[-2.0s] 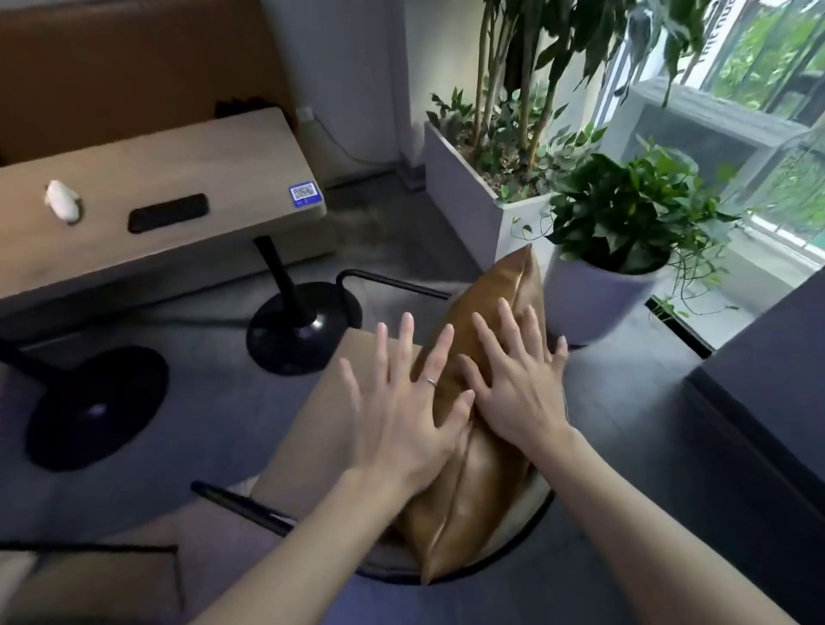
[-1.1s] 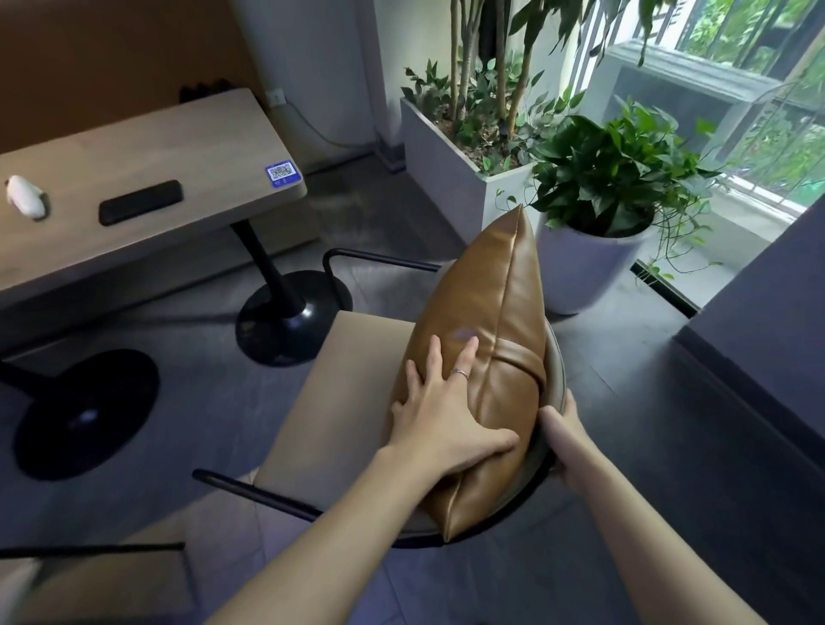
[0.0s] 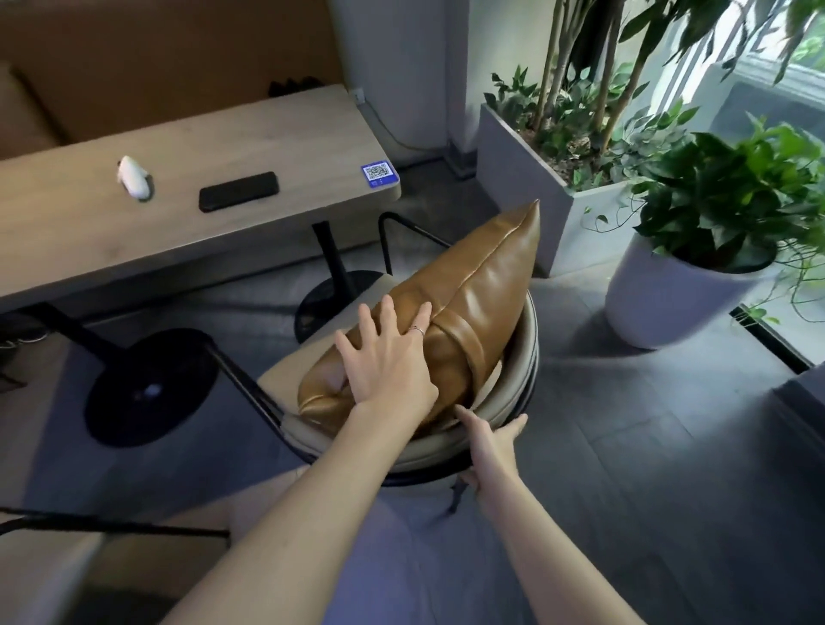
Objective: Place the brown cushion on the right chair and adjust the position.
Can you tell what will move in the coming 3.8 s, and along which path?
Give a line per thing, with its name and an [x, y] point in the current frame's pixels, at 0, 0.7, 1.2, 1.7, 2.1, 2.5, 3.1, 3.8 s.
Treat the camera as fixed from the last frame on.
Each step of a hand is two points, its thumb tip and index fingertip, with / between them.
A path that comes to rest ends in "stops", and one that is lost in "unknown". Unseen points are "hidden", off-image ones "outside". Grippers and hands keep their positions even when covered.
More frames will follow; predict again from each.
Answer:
brown leather cushion: [432, 322] [402, 336] [319, 345] [319, 342] [308, 345] [298, 350] [291, 330] [282, 337]
beige chair with black metal frame: [393, 393] [382, 402] [339, 415] [340, 412] [338, 412] [336, 419] [335, 400] [333, 403]
left hand: [428, 378]/[422, 292] [387, 447]/[406, 368] [262, 431]/[285, 365] [358, 446]/[322, 378] [381, 424]/[367, 336] [377, 436]/[365, 344] [370, 405]/[359, 316] [379, 396]/[367, 319]
right hand: [450, 405]/[521, 410] [432, 416]/[461, 426] [337, 429]/[378, 439] [402, 371]/[445, 378] [414, 358]/[449, 324] [415, 359]/[443, 331] [403, 348]/[437, 318] [402, 358]/[439, 324]

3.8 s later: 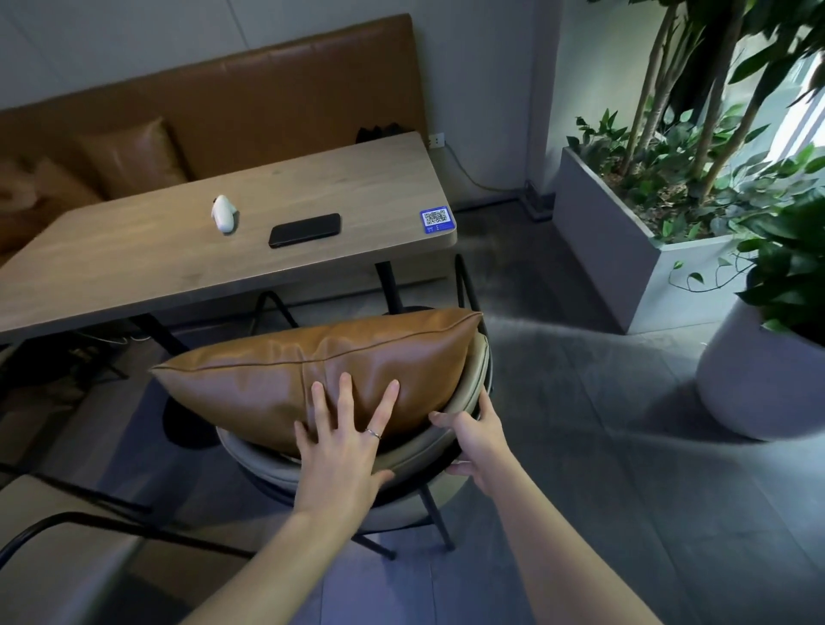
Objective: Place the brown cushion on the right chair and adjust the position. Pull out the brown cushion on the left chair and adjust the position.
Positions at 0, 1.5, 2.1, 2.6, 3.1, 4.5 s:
brown leather cushion: [316, 376] [325, 367] [350, 356] stops
beige chair with black metal frame: [358, 451] [369, 442] [375, 410] stops
beige chair with black metal frame: [62, 554] [62, 554] [62, 554] [62, 554] [62, 554] [84, 603]
left hand: [396, 460]/[386, 379] [392, 443]/[392, 357] [85, 369]/[106, 350] unknown
right hand: [426, 420]/[476, 385] [426, 413]/[460, 415] [125, 320]/[207, 295] unknown

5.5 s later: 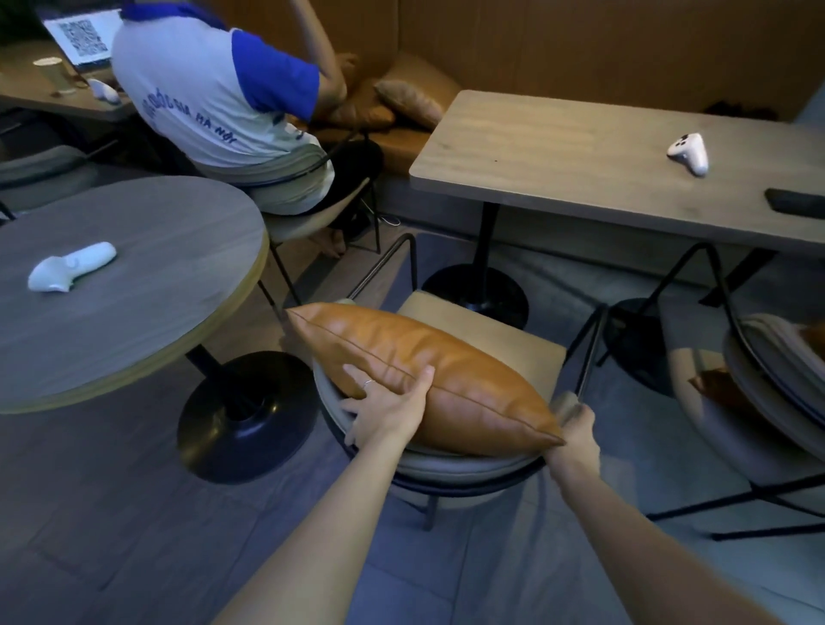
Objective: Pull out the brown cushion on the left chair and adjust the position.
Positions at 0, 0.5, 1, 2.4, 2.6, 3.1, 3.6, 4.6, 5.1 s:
brown leather cushion: [425, 380] [474, 332] [485, 306] [474, 308] [466, 296] [467, 281] [467, 280] [476, 292] [474, 295]
beige chair with black metal frame: [458, 419] [473, 385] [476, 365] [462, 364] [457, 355] [453, 340] [454, 336] [458, 343] [455, 343]
left hand: [429, 363]/[341, 364] [486, 323]/[400, 326] [482, 301]/[421, 306] [410, 276]/[385, 294] [403, 267]/[382, 288] [407, 257]/[387, 274] [407, 262]/[390, 269] [414, 274]/[398, 282] [408, 276]/[394, 282]
right hand: [532, 412]/[575, 406] [574, 380]/[571, 378] [586, 340]/[584, 343] [480, 368]/[532, 371] [477, 352]/[529, 360] [478, 336]/[516, 328] [405, 323]/[421, 324] [409, 335]/[428, 334] [405, 350]/[424, 354]

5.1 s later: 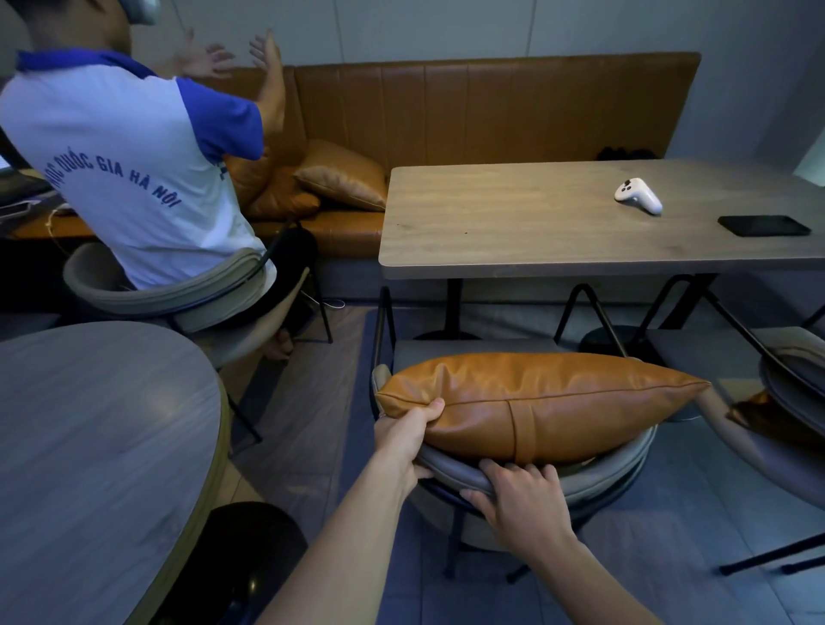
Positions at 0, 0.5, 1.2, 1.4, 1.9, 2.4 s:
beige chair with black metal frame: [513, 464] [513, 468] [512, 473] [513, 474] [513, 472] [525, 481]
left hand: [449, 402]/[421, 408] [447, 403]/[416, 411] [448, 402]/[414, 408] [446, 404]/[414, 409] [442, 399]/[410, 410] [434, 447]/[425, 458]
right hand: [464, 502]/[488, 499] [471, 503]/[495, 495] [459, 488]/[481, 470] [467, 503]/[493, 489] [462, 492]/[486, 476] [493, 455]/[515, 483]

